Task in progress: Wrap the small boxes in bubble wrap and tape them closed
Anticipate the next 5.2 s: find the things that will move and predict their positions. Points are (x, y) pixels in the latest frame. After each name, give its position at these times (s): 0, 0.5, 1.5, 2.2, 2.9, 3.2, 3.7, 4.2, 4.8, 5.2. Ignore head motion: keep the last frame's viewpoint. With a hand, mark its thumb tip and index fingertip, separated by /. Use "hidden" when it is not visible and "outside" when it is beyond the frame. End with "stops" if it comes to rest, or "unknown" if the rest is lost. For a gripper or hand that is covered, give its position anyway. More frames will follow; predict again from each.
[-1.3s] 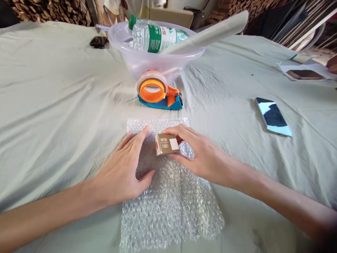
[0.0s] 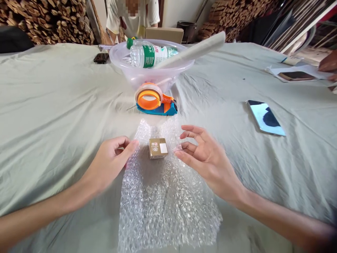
bubble wrap sheet: (163, 186) (164, 190) (158, 186) (160, 175) (155, 177) (158, 177) (157, 177) (158, 139) (155, 146) (158, 160)
left hand: (141, 141)/(130, 157) (151, 150)/(149, 160) (156, 154)/(154, 127) (153, 140)/(160, 127) (140, 146)/(158, 136) (139, 157)/(160, 136) (148, 162)/(161, 136) (163, 164)/(154, 152) (155, 148)/(147, 122) (151, 151)/(157, 148)
right hand: (176, 148)/(180, 129) (164, 158)/(152, 160) (159, 155)/(155, 129) (159, 146)/(153, 129) (160, 146)/(158, 142) (163, 146)/(159, 145) (166, 157)/(154, 143) (160, 150)/(170, 157) (154, 168)/(151, 158) (157, 167)/(154, 151)

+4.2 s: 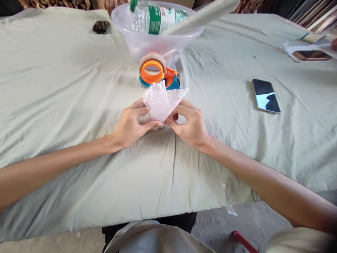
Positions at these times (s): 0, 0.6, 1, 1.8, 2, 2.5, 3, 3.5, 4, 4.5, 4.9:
bubble wrap sheet: (162, 104) (159, 108) (162, 122) (160, 122) (159, 122) (160, 122) stops
strip of clear tape: (230, 200) (230, 200) (230, 200) (230, 200) (230, 200) (235, 193) (231, 181) (164, 116) stops
left hand: (166, 124)/(158, 119) (160, 111)/(153, 87) (156, 114)/(160, 114) (162, 130)/(161, 113) (163, 132)/(161, 112) (162, 130)/(162, 112) (163, 131)/(162, 112) (165, 132)/(164, 104) (162, 130)/(164, 103) (164, 131)/(160, 95) (161, 129)/(162, 116)
right hand: (163, 116)/(172, 122) (157, 131)/(155, 120) (160, 131)/(158, 116) (182, 132)/(173, 115) (219, 165)/(207, 148) (230, 185)/(225, 191) (239, 157)/(249, 170) (162, 122)/(162, 109) (156, 112)/(161, 108) (156, 111)/(160, 101) (157, 110)/(156, 101)

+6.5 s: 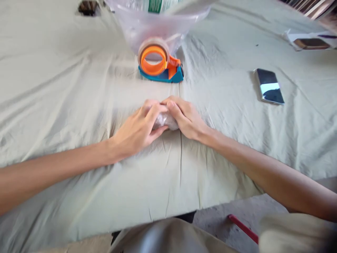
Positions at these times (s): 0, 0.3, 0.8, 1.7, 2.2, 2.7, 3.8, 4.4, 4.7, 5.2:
bubble wrap sheet: (164, 118) (163, 117) (164, 115) (169, 117) (170, 120) (169, 123) (169, 120) (173, 151) (166, 148) (165, 142)
strip of clear tape: hidden hidden hidden (167, 103) (174, 102) (274, 219) (249, 192) stops
left hand: (161, 125)/(165, 114) (161, 125)/(163, 103) (163, 128)/(156, 95) (167, 128)/(166, 92) (166, 125)/(167, 93) (166, 126)/(169, 104) (165, 124)/(161, 89) (159, 179)/(160, 177) (141, 156)/(160, 135) (153, 136)/(144, 134)
right hand: (167, 100)/(164, 114) (169, 101)/(166, 115) (164, 96)/(161, 111) (166, 98)/(165, 105) (182, 89)/(178, 96) unknown

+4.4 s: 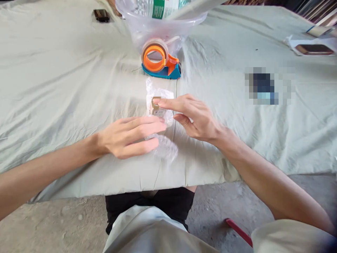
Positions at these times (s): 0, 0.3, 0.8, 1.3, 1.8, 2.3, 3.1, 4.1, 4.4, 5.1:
small brown cardboard box: (157, 106) (159, 107) (159, 107) (159, 107) (159, 105) (180, 88) (205, 83) (205, 83) (205, 83) (193, 88)
bubble wrap sheet: (161, 121) (155, 116) (157, 119) (162, 133) (156, 132) (160, 129) stops
left hand: (150, 146)/(151, 147) (135, 121)/(150, 104) (149, 118)/(143, 119) (148, 124)/(147, 99) (146, 126)/(147, 99) (150, 128)/(147, 98) (143, 111)/(145, 96) (141, 111)/(145, 107) stops
right hand: (174, 117)/(155, 107) (167, 120)/(154, 109) (200, 114)/(181, 133) (159, 126)/(162, 97) (163, 112)/(156, 96) (179, 96)/(176, 78) (199, 120)/(193, 105) (250, 160)/(263, 136) (247, 125)/(247, 105) (189, 92)/(196, 80)

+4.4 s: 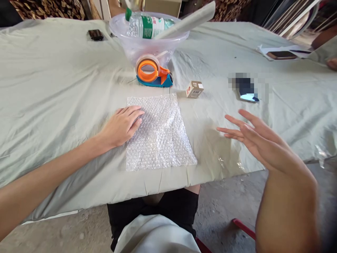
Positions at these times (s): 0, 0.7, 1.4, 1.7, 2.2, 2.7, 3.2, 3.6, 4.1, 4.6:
small brown cardboard box: (194, 89) (186, 94) (187, 101) (187, 100) (188, 103) (157, 116) stops
left hand: (140, 119)/(144, 114) (140, 120)/(145, 114) (141, 120)/(145, 115) (141, 120)/(145, 114) (139, 119)/(144, 113) (142, 125)/(144, 108) (144, 127)/(143, 104) (135, 118)/(127, 98) (138, 121)/(141, 111) (145, 117)/(147, 112)
right hand: (235, 124)/(234, 107) (182, 98)/(187, 87) (180, 108)/(180, 95) (184, 100)/(183, 77) (184, 109)/(182, 98) (161, 123)/(153, 108) (166, 121)/(153, 108) (163, 123)/(156, 103) (173, 106)/(167, 97) (176, 115)/(173, 98)

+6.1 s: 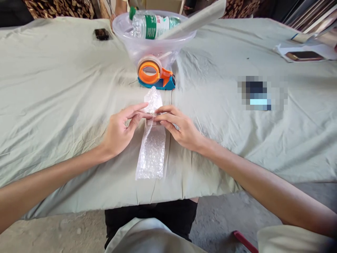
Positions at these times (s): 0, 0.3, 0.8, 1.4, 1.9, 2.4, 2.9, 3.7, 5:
bubble wrap sheet: (153, 137) (154, 136) (154, 138) (152, 139) (153, 146) (153, 145) (152, 124) (149, 122) (154, 130)
left hand: (143, 113)/(148, 105) (151, 115)/(154, 111) (151, 114)/(145, 110) (154, 114)/(155, 112) (144, 120)/(154, 119) (140, 133)/(154, 115) (154, 128)/(150, 128) (155, 121)/(142, 108) (156, 136)/(154, 118)
right hand: (162, 122)/(151, 123) (159, 121)/(154, 122) (156, 121)/(164, 102) (157, 123)/(154, 116) (163, 123)/(159, 124) (161, 135)/(155, 122) (158, 125)/(165, 130) (156, 136)/(145, 133) (153, 143)/(157, 123)

